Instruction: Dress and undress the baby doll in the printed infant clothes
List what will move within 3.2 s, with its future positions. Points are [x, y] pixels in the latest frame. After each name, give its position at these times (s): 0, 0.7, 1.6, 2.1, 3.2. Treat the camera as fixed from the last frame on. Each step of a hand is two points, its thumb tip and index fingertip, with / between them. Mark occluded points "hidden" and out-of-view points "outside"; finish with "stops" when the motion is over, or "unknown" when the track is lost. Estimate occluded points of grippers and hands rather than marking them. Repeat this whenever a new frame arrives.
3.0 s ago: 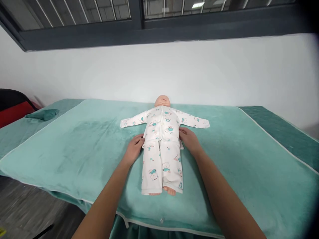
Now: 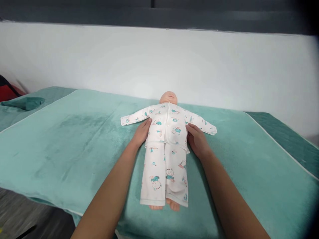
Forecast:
right hand: [187, 125]/[187, 124] [217, 125]/[218, 121] [201, 124]/[200, 124] [189, 126]/[191, 137] [192, 138]/[184, 150]

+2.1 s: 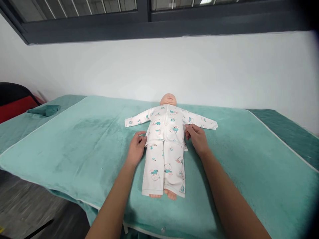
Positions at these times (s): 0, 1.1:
right hand: [186, 125]/[188, 134] [185, 135]/[179, 145]

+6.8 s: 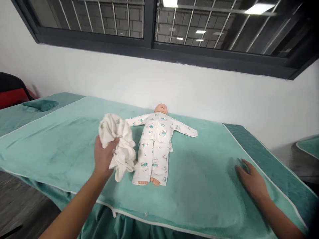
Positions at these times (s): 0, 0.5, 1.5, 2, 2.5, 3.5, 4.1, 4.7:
bundle of cream printed baby clothes: [118, 145] [137, 170] [202, 158] [208, 156] stops
left hand: [117, 138]/[109, 133] [133, 147]/[132, 141] [136, 150]/[139, 149] [149, 123]/[152, 121] [158, 113]/[162, 111] stops
right hand: [236, 164]/[238, 159] [132, 187]/[156, 133] [201, 152]/[205, 144] [174, 128]/[173, 121] [163, 115]/[160, 112] stops

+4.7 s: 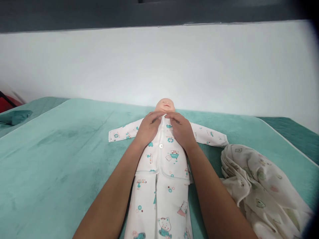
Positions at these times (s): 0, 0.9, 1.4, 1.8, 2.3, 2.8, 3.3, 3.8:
left hand: [160, 118]/[168, 114] [159, 119]/[170, 115] [160, 119]/[165, 118] [159, 120]/[167, 119] [159, 125]/[164, 125] [163, 129]/[165, 129] stops
right hand: [173, 119]/[165, 118] [173, 120]/[170, 115] [172, 121]/[168, 115] [172, 120]/[167, 115] [169, 122]/[165, 123] [166, 121]/[165, 126] [169, 124]/[168, 127] [166, 131]/[166, 129]

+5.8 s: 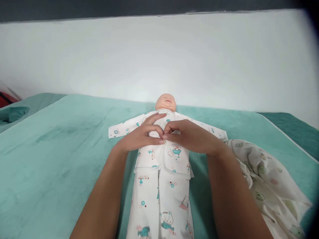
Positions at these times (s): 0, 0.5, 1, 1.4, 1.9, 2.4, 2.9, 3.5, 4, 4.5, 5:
white printed baby shirt: [164, 145] [164, 145] [164, 143] [161, 143] [165, 140] stops
left hand: [165, 142]/[164, 142] [166, 142]/[164, 142] [164, 134]/[156, 137] [163, 127]/[156, 130] [135, 126]/[134, 123] [122, 130]/[127, 125] [146, 120]/[152, 115] [135, 121]/[139, 116] [141, 131]/[144, 117] [133, 140]/[130, 129] [112, 149]/[113, 141]
right hand: [166, 134]/[170, 142] [166, 136]/[172, 141] [167, 130]/[178, 136] [182, 122]/[190, 128] [193, 126]/[191, 125] [183, 119]/[175, 114] [183, 116]/[175, 110] [189, 123]/[180, 115] [191, 131]/[183, 117] [191, 140]/[191, 125] [201, 146]/[203, 149]

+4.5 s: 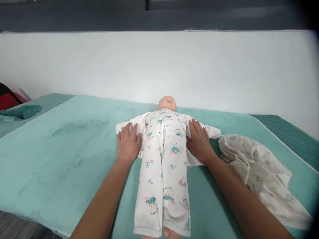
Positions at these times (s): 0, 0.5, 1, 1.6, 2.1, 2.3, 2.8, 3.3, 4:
baby doll: [164, 158] [164, 158] [164, 158] [164, 158] [164, 158] [164, 158] [164, 158] [164, 153] [174, 144]
white printed baby shirt: [165, 137] [165, 136] [165, 136] [166, 135] [166, 135] [166, 135] [166, 135] [165, 136] [145, 140]
left hand: [139, 134]/[136, 125] [120, 142]/[121, 135] [121, 143]/[122, 134] [127, 140]/[129, 134] [137, 132]/[139, 123] [146, 123]/[150, 115] [140, 121]/[141, 116] [140, 121]/[141, 117] [136, 125]/[142, 119]
right hand: [189, 135]/[189, 122] [198, 140]/[200, 143] [217, 143]/[216, 137] [185, 120]/[182, 119] [185, 119]/[181, 115] [185, 119]/[180, 116] [173, 114]/[170, 108] [145, 123]/[145, 124] [161, 112]/[156, 113]

